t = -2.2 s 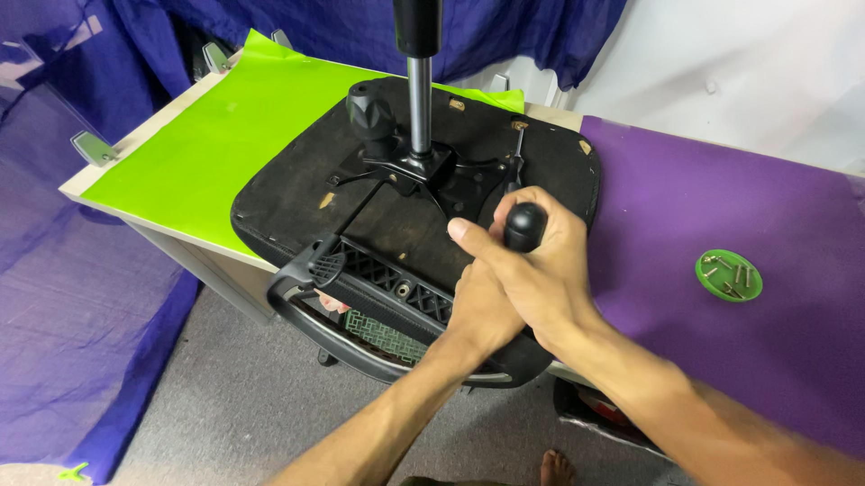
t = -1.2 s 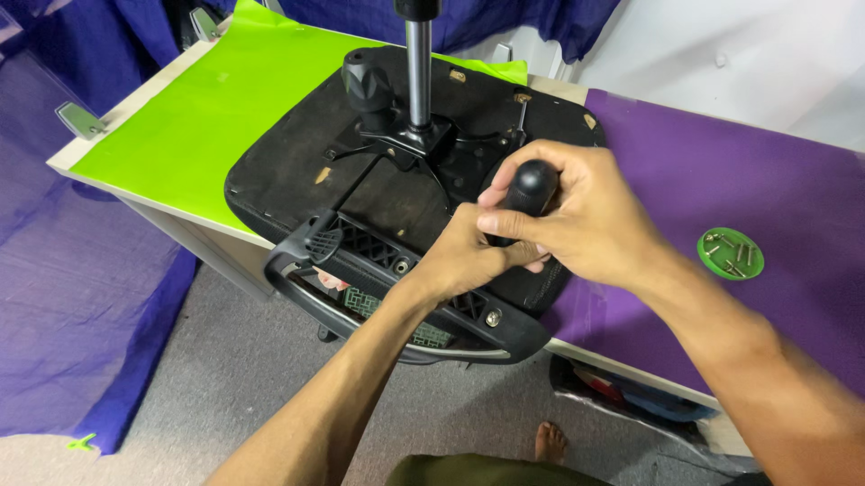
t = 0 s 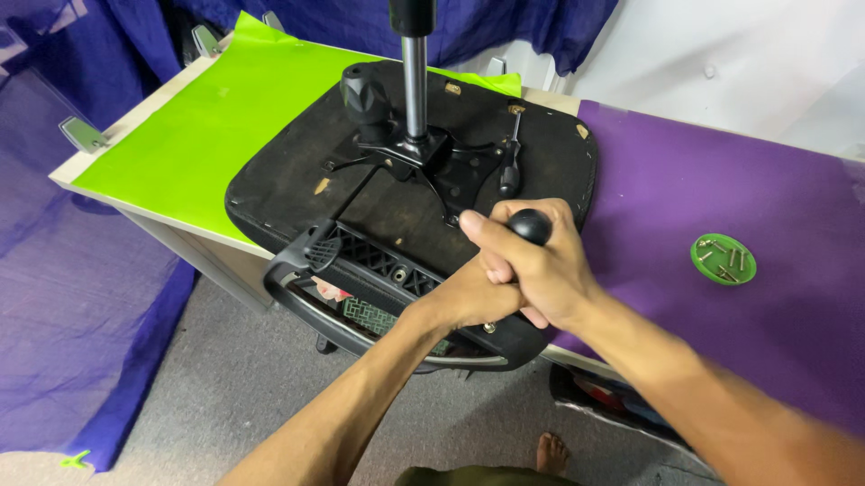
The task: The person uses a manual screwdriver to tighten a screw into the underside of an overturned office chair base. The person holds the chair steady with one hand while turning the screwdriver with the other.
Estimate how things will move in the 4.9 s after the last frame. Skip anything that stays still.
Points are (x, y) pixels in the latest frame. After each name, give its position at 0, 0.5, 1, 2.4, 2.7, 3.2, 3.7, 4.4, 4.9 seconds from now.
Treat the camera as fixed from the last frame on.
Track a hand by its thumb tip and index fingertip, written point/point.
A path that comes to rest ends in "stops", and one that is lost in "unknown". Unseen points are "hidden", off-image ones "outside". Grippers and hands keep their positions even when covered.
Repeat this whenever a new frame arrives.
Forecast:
large black-handled screwdriver: (527, 234) (536, 236) (528, 216) (505, 218) (505, 224) (503, 226) (523, 227) stops
left hand: (523, 296)/(536, 292) (545, 285)/(541, 252) (533, 275)/(524, 236) (545, 269)/(537, 252) (543, 272)/(534, 249) (534, 273)/(526, 271) (534, 298)/(539, 297) (535, 286)/(533, 290) (533, 276)/(535, 272)
right hand: (469, 221)/(500, 263) (477, 219)/(503, 242) (475, 209)/(497, 233) (479, 234)/(478, 196) (487, 242)/(466, 203) (488, 247)/(460, 204) (469, 220)/(501, 262) (460, 233)/(492, 258) (461, 215)/(488, 252)

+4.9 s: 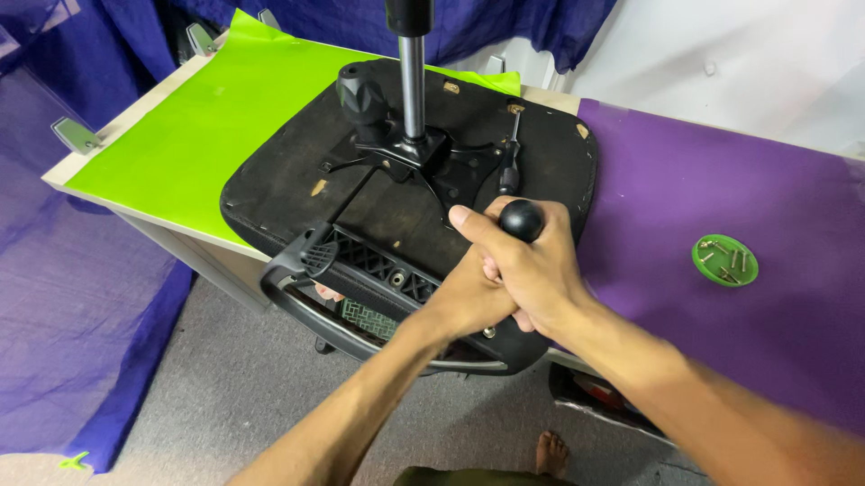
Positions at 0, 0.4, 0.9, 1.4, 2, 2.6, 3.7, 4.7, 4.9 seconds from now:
left hand: (534, 280)/(536, 276) (529, 276)/(511, 254) (525, 289)/(539, 285) (534, 295)/(543, 281) (536, 274)/(534, 264) (537, 291)/(545, 293) (537, 268)/(522, 264) (537, 278)/(541, 272) (532, 281)/(537, 281)
right hand: (460, 221)/(488, 257) (451, 227)/(479, 231) (453, 222)/(479, 252) (469, 216)/(499, 252) (455, 231)/(479, 247) (456, 223)/(491, 255) (461, 218)/(499, 228) (475, 219)/(500, 247) (465, 234)/(499, 250)

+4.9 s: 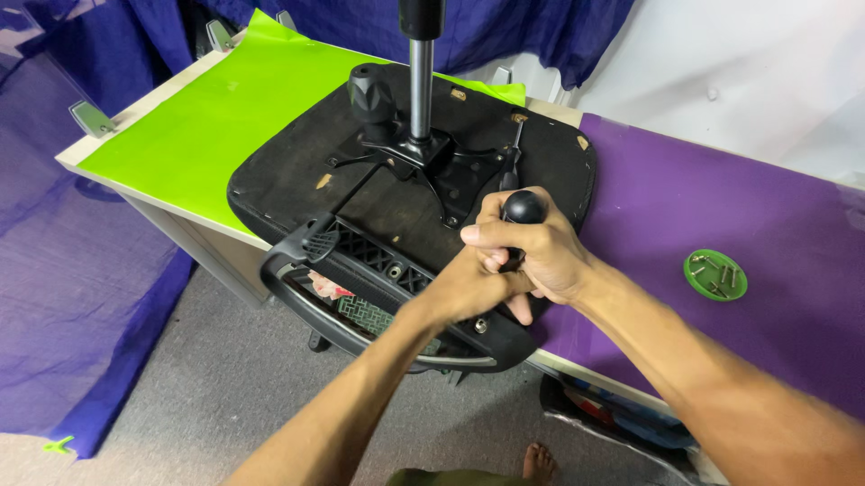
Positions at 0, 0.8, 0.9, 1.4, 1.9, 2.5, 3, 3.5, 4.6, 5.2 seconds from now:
large black-handled screwdriver: (522, 213) (516, 217) (513, 220) (521, 208) (519, 215) (505, 216) (511, 210) (510, 209) (516, 216) (504, 230)
left hand: (528, 280)/(532, 281) (522, 288)/(530, 279) (530, 269)/(532, 257) (528, 281)/(535, 277) (527, 272)/(533, 257) (524, 266)/(513, 265) (531, 267)/(525, 256) (527, 283)/(532, 268) (527, 286)/(529, 284) (524, 281)/(522, 282)
right hand: (467, 228)/(498, 245) (458, 224)/(490, 245) (459, 219)/(483, 235) (469, 213)/(502, 236) (463, 212)/(487, 237) (443, 206)/(473, 219) (463, 208)/(478, 222) (459, 214)/(491, 239) (472, 238)/(499, 253) (464, 267)/(494, 273)

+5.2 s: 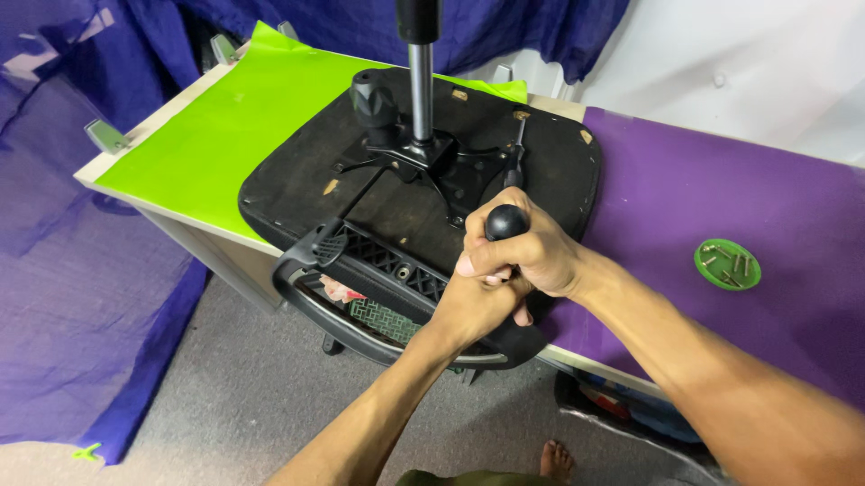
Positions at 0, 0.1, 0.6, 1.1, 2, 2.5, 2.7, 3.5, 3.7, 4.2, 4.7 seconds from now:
large black-handled screwdriver: (506, 228) (498, 231) (517, 224) (510, 238) (528, 234) (534, 201) (539, 209) (511, 238) (514, 234) (512, 225) (504, 225)
left hand: (529, 278)/(526, 279) (524, 276)/(524, 286) (531, 277)/(536, 274) (531, 265)/(513, 253) (551, 289)/(540, 284) (515, 269)/(521, 242) (498, 271)/(507, 243) (517, 292)/(509, 285) (520, 289)/(509, 287) (544, 281)/(535, 283) (528, 273)/(531, 279)
right hand: (466, 266)/(496, 271) (455, 265)/(483, 271) (452, 236)/(497, 246) (452, 238)/(486, 243) (486, 262)/(514, 270) (495, 225)/(507, 205) (501, 231)/(517, 214) (478, 271)/(496, 245) (478, 267)/(498, 245) (504, 276)/(499, 255) (471, 255)/(470, 232)

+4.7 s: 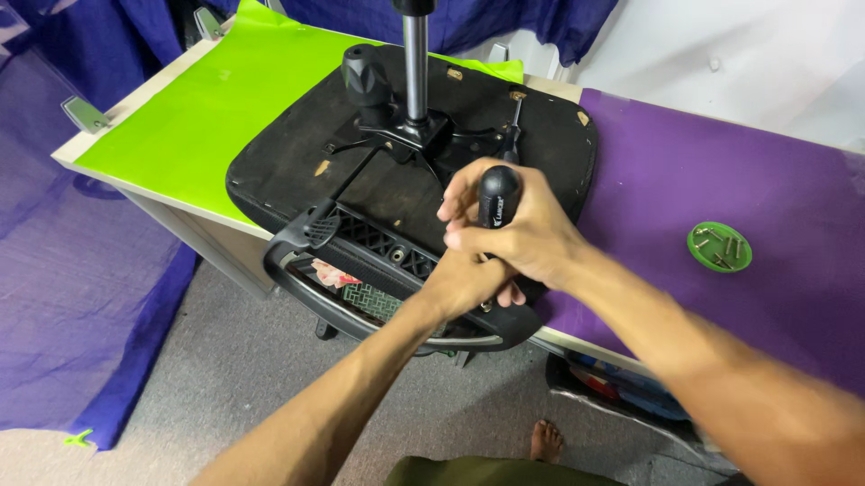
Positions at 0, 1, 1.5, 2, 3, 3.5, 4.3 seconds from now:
large black-handled screwdriver: (496, 208) (511, 202) (502, 204) (514, 181) (513, 206) (506, 205) (496, 198)
left hand: (520, 257)/(523, 263) (531, 253)/(530, 245) (526, 246)/(514, 210) (536, 260)/(526, 276) (517, 259)/(529, 251) (534, 273)/(540, 275) (509, 258)/(529, 263)
right hand: (462, 238)/(461, 215) (444, 200)/(483, 231) (448, 204)/(474, 215) (465, 201)/(506, 216) (454, 194)/(479, 227) (468, 236)/(501, 256) (440, 216)/(455, 213)

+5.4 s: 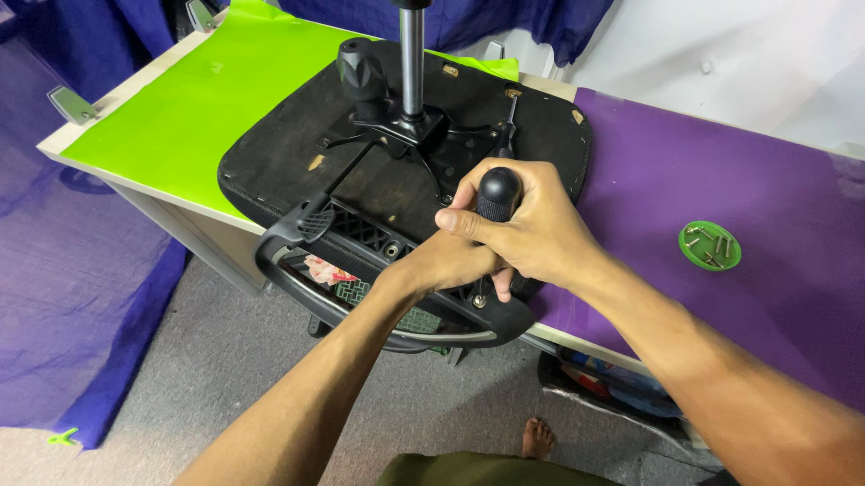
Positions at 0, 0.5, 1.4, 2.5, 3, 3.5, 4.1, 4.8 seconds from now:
large black-handled screwdriver: (496, 204) (502, 204) (504, 203) (500, 193) (515, 199) (496, 189) (494, 189) (504, 182)
left hand: (507, 256)/(511, 262) (501, 264)/(513, 278) (506, 262)/(512, 277) (517, 249)/(517, 260) (530, 242)/(526, 225) (519, 247)/(521, 255) (519, 253)/(517, 255) (522, 258)/(517, 272)
right hand: (444, 215)/(460, 212) (448, 198)/(463, 205) (449, 197)/(464, 204) (454, 201)/(484, 230) (446, 192)/(479, 213) (443, 187)/(460, 204) (442, 200)/(476, 225) (451, 198)/(489, 219)

